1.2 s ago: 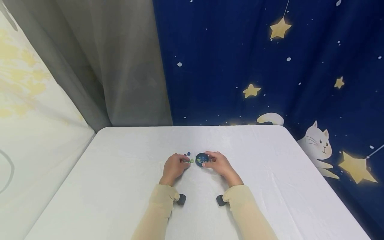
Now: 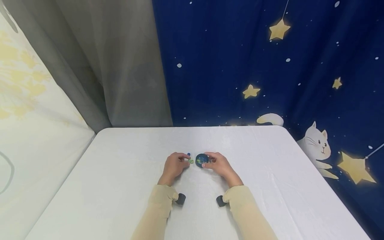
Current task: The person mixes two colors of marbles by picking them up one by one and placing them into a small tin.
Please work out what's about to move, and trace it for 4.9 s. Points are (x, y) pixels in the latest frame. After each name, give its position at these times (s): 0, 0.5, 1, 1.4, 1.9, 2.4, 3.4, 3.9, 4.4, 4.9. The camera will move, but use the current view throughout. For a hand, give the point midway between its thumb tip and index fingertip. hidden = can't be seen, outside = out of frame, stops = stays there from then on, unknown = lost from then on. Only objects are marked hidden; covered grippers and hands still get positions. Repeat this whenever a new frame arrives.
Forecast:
green glass marble: (189, 161) (191, 158) (191, 155) (194, 152) (196, 148) (197, 148) hidden hidden hidden hidden
left hand: (186, 162) (187, 157) (188, 154) (190, 152) (192, 148) (194, 148) (192, 150) (189, 155) (189, 159) (189, 160)

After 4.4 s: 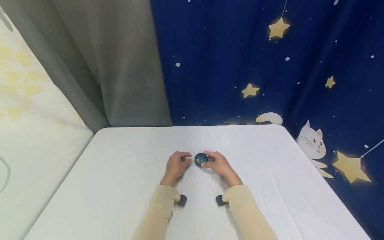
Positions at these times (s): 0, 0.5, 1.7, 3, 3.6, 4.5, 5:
green glass marble: (191, 161) (191, 161) (190, 159) (192, 152) (193, 147) (194, 146) hidden
left hand: (188, 159) (188, 160) (187, 161) (188, 152) (189, 148) stops

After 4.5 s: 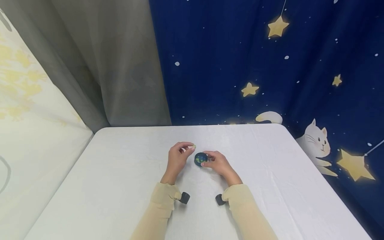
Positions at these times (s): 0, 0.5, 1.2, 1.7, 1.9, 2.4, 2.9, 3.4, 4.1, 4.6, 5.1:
left hand: (190, 147) (191, 148) (184, 152) (182, 156) (182, 157) (181, 160) (181, 161) (181, 162) (180, 159) (180, 155) (180, 154)

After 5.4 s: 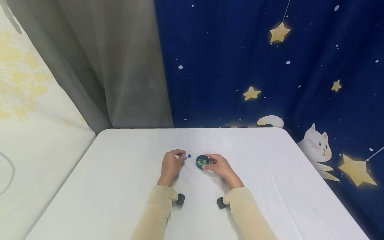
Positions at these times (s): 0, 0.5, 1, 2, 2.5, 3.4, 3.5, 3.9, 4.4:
green glass marble: (185, 155) (186, 154) (191, 153) (196, 150) (198, 151) hidden hidden hidden hidden
left hand: (182, 155) (183, 154) (187, 153) (192, 150) (194, 151) (185, 150) (183, 150) (181, 153) (180, 158)

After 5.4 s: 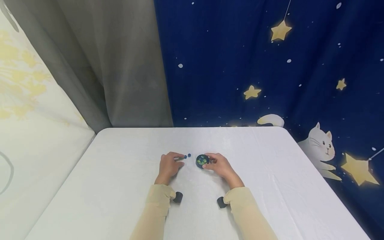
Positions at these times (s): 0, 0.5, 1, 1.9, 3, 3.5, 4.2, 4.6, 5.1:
green glass marble: (181, 159) (181, 158) (181, 156) (181, 153) (185, 151) (189, 151) (194, 152) stops
left hand: (180, 160) (179, 160) (178, 157) (178, 154) (182, 151) (185, 151) (191, 151) stops

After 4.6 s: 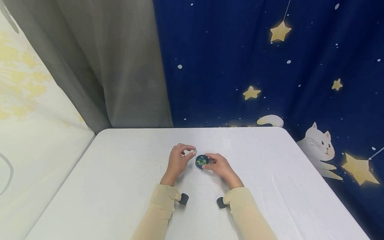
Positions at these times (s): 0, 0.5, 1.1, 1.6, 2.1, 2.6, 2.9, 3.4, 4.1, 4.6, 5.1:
left hand: (192, 151) (193, 151) (195, 152) (193, 151) (188, 152) (185, 154) (185, 155) (185, 159) stops

